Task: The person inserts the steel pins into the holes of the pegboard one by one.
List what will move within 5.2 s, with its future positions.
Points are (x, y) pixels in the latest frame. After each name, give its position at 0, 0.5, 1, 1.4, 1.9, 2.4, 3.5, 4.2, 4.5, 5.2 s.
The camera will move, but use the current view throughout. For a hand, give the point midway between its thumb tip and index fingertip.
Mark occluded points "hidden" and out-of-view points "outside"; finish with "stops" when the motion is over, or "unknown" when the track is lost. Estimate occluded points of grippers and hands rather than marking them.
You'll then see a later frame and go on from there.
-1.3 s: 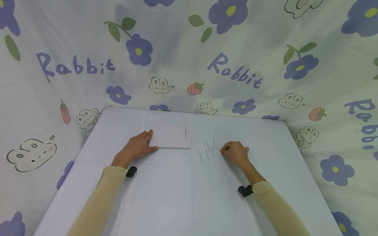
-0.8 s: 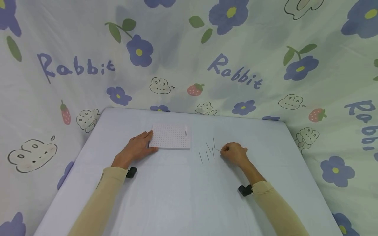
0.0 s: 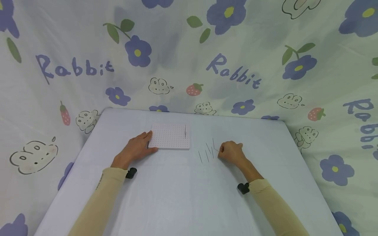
thin steel pin: (217, 150) (217, 150) (215, 150) (209, 146) (204, 138) (197, 133) (189, 129) stops
right hand: (216, 155) (216, 156) (214, 154) (208, 147) (201, 143) (193, 134) (183, 126) (182, 128) stops

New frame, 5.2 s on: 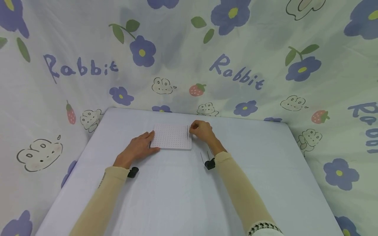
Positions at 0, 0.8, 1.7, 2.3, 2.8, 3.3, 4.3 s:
right hand: (184, 129) (206, 123) (211, 143) (211, 144) (212, 145) (213, 145) (210, 143)

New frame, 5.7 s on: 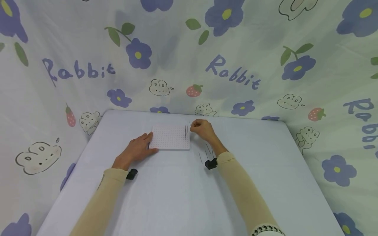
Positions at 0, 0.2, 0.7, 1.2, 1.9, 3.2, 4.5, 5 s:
right hand: (185, 129) (184, 129) (182, 132) (182, 133) (187, 129) (207, 151) (211, 152) (210, 154)

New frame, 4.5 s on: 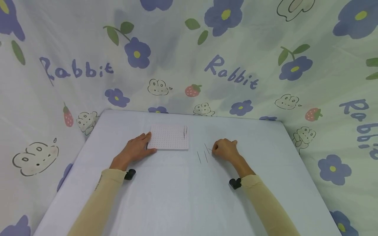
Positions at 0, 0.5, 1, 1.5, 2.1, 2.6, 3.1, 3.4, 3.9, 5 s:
thin steel pin: (210, 149) (209, 150) (208, 148) (198, 139) (191, 135) (187, 134) (186, 134) (186, 133) hidden hidden
right hand: (209, 152) (209, 153) (206, 149) (195, 136) (186, 132) (183, 133) (181, 134) (181, 134) (184, 133) (203, 144)

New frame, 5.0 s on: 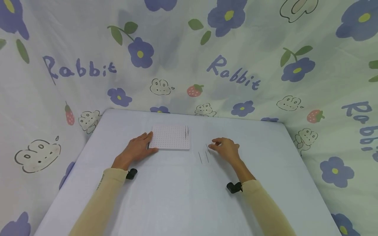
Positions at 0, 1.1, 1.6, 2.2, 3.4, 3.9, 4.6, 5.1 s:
thin steel pin: (209, 149) (208, 147) (209, 146) (208, 147) (196, 135) (189, 131) stops
right hand: (205, 144) (203, 149) (204, 149) (205, 149) (193, 136) (184, 130) (183, 134) (183, 135)

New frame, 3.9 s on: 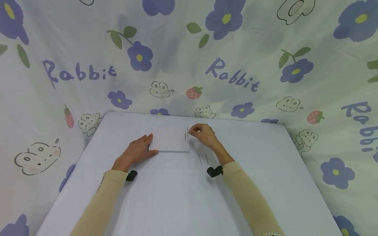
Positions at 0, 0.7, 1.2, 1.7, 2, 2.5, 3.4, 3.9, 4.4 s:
right hand: (183, 132) (183, 136) (182, 137) (182, 137) (182, 138) (187, 135) (200, 158) stops

